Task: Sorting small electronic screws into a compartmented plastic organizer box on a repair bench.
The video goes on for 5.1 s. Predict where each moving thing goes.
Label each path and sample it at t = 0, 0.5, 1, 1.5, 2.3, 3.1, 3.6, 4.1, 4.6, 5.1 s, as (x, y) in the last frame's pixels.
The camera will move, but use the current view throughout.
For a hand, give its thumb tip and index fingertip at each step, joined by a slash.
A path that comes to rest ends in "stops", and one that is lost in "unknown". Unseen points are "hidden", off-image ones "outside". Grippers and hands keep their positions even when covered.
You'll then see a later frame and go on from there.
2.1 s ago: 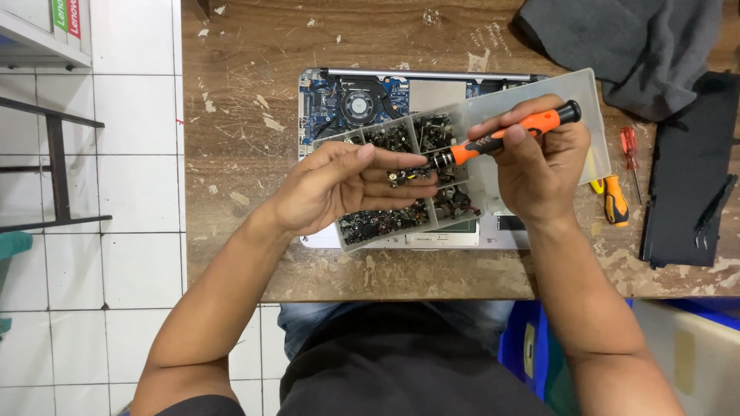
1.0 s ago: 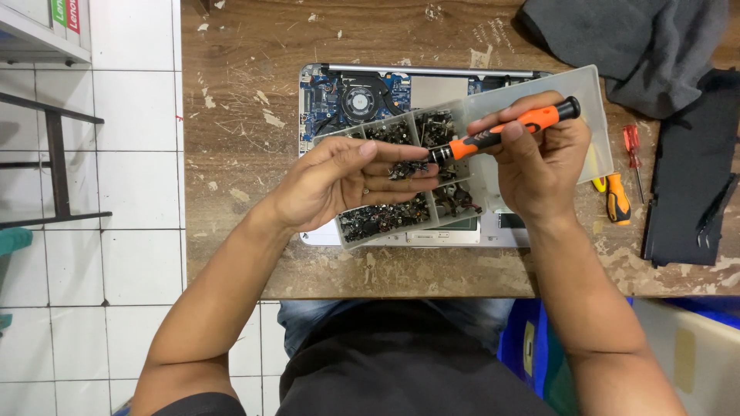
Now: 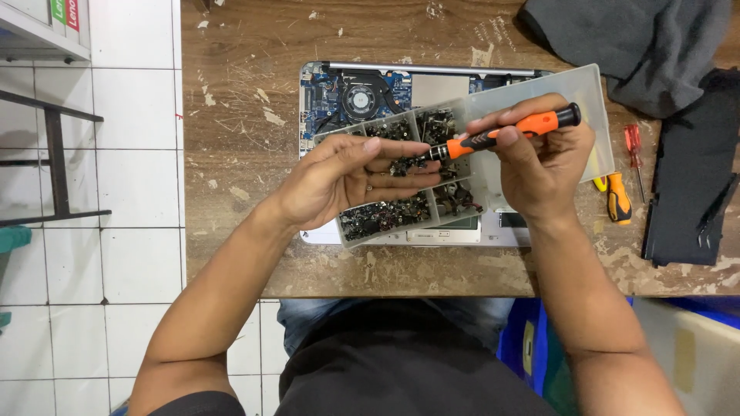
orange and black precision screwdriver: (498, 135) (504, 134) (485, 141) (469, 148) (498, 133) (484, 148) (440, 186) (430, 180) (432, 183) (433, 189)
clump of small metal screws: (406, 165) (408, 165) (400, 168) (391, 162) hidden hidden hidden hidden hidden hidden
left hand: (373, 144)/(428, 150) (374, 143)/(427, 149) (375, 142)/(427, 148) (388, 149)/(420, 141) (380, 130)/(384, 125) (369, 150)/(391, 151) (342, 133)/(399, 125) (348, 141)/(390, 132) (306, 198)/(317, 181) (303, 244)/(302, 243)
right hand: (508, 126)/(507, 119) (512, 124)/(513, 117) (488, 135)/(489, 128) (469, 147)/(478, 138) (498, 133)/(504, 120) (469, 153)/(479, 138) (418, 185)/(422, 185) (409, 178)/(412, 180) (410, 186)/(414, 183) (407, 190)/(415, 184)

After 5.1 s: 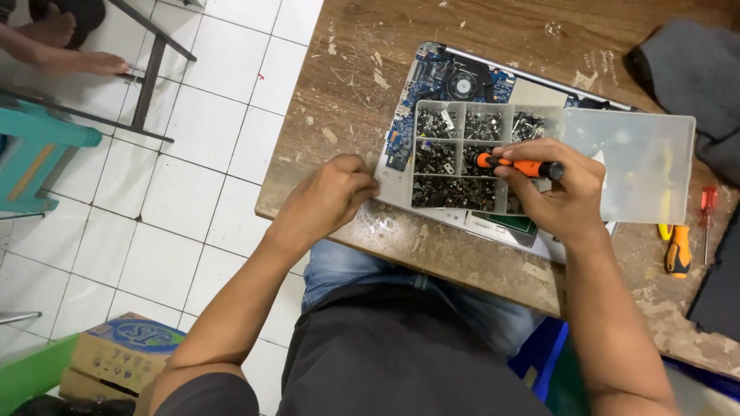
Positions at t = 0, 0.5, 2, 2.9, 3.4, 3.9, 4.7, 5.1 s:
orange and black precision screwdriver: (517, 165) (510, 168) (552, 156) (582, 160) (587, 157) (588, 155) (599, 161) (591, 163)
clump of small metal screws: hidden hidden (486, 177) (499, 174) (502, 174) stops
left hand: (375, 194)/(374, 194) (429, 172)/(428, 165) (438, 128)/(518, 135) (439, 136)/(521, 152) (443, 141)/(519, 155) (444, 142)/(516, 156) (458, 154)/(519, 163) (503, 190)/(515, 165)
right hand: (493, 162)/(502, 158) (488, 164)/(496, 159) (573, 143)/(560, 140) (593, 157)/(593, 145) (598, 155)/(596, 142) (602, 154)/(598, 142) (612, 161)/(608, 146) (602, 162)/(600, 149)

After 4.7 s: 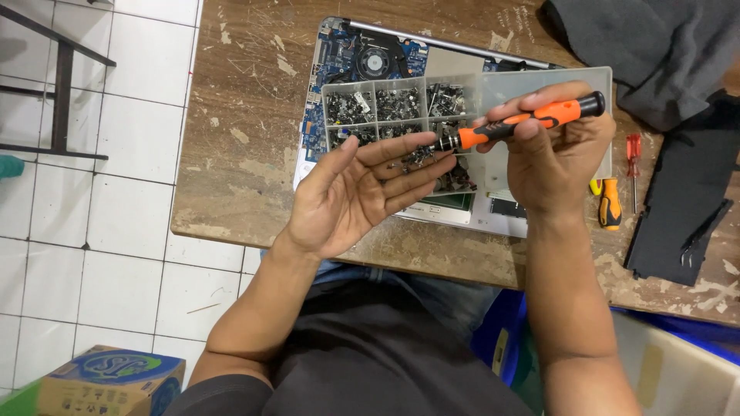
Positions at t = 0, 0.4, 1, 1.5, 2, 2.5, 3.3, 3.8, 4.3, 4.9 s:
orange and black precision screwdriver: (515, 125) (506, 129) (499, 124) (486, 124) (481, 125) (481, 125) (482, 126) (501, 117) (443, 149) (439, 145)
clump of small metal screws: (419, 156) (417, 155) (410, 150) (403, 151) (398, 149) (399, 155) (403, 151) hidden hidden hidden
left hand: (355, 139)/(429, 139) (413, 173)/(427, 140) (384, 153)/(421, 134) (409, 167)/(420, 132) (407, 158)/(420, 130) (374, 137)/(418, 134) (406, 150)/(420, 133) (380, 130)/(382, 119) (372, 129)/(388, 120) (350, 128)/(374, 96)
right hand: (525, 125)/(524, 106) (515, 127)/(516, 110) (505, 121)/(506, 107) (491, 121)/(493, 109) (487, 123)/(490, 109) (485, 121)/(488, 108) (483, 123)/(488, 108) (504, 112)/(513, 100) (419, 141)/(427, 140) (418, 137)/(422, 139)

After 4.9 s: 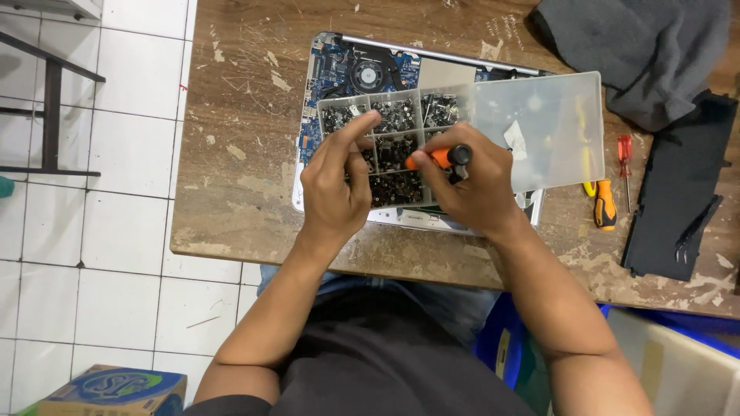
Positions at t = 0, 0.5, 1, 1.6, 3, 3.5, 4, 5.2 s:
orange and black precision screwdriver: (438, 158) (438, 161) (441, 148) (472, 131) (513, 129) (518, 129) (516, 129) (492, 140)
clump of small metal screws: hidden hidden hidden (400, 156) (423, 155) (425, 153) (422, 153) (408, 160)
left hand: (350, 146)/(372, 113) (355, 155)/(391, 129) (363, 161)/(392, 135) (359, 137)/(437, 133) (363, 147)/(424, 136) (359, 145)/(417, 136) (353, 143)/(409, 131) (396, 156)/(424, 135)
right hand: (418, 151)/(421, 153) (416, 152)/(420, 156) (422, 146)/(425, 143) (488, 116)/(481, 113) (522, 123)/(523, 116) (526, 122)/(529, 115) (525, 124)/(528, 118) (497, 136)/(498, 126)

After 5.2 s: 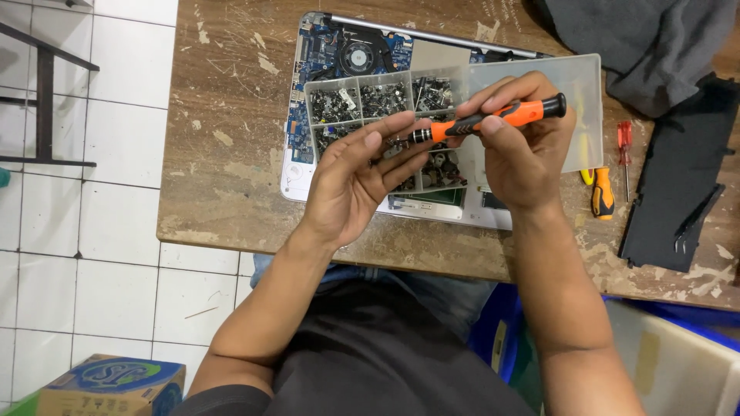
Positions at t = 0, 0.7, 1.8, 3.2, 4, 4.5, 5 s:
orange and black precision screwdriver: (481, 121) (486, 117) (432, 146) (469, 110) (488, 100) stops
clump of small metal screws: (393, 143) hidden hidden (397, 133) (403, 133) (406, 130) (410, 130)
left hand: (380, 138)/(411, 117) (382, 135)/(380, 122) (340, 143)/(388, 121) (347, 140)/(375, 109) (352, 122)/(414, 114) (356, 124)/(410, 117) (402, 161)/(413, 117)
right hand: (485, 117)/(488, 107) (485, 112)/(494, 106) (406, 141)/(409, 144) (472, 95)/(466, 96) (504, 80)/(497, 80) (503, 79)/(500, 80) (506, 80)/(504, 79)

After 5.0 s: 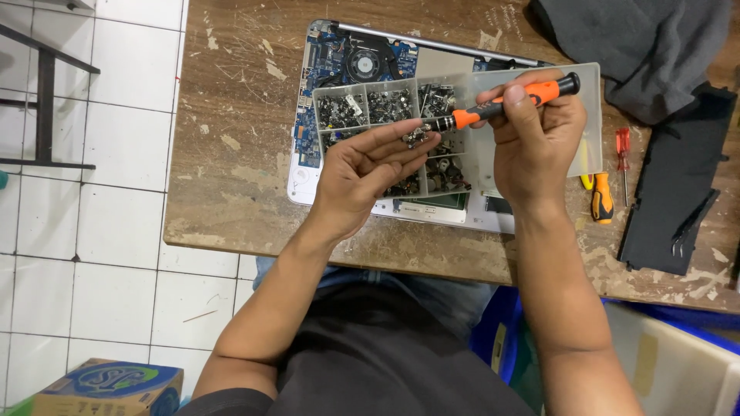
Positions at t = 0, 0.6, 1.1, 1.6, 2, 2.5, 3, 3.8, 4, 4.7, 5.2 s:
orange and black precision screwdriver: (497, 106) (495, 109) (495, 108) (492, 111) (492, 110) (492, 107) (493, 108) (491, 108) (491, 109) (486, 112) (480, 131)
left hand: (409, 166)/(421, 124) (416, 177)/(419, 125) (408, 169)/(417, 124) (412, 163)/(418, 129) (408, 158)/(416, 135) (405, 158)/(413, 139) (403, 155)/(412, 137) (390, 146)/(413, 130) (385, 142)/(413, 130) (382, 143)/(401, 120) (396, 156)/(401, 142)
right hand: (511, 89)/(510, 88) (506, 91)/(504, 92) (508, 93)/(505, 91) (502, 94)/(499, 94) (505, 92)/(501, 93) (507, 90)/(499, 95) (507, 88)/(502, 93) (504, 91)/(499, 96) (504, 91)/(499, 96) (492, 93)/(488, 101) (470, 121)/(477, 114)

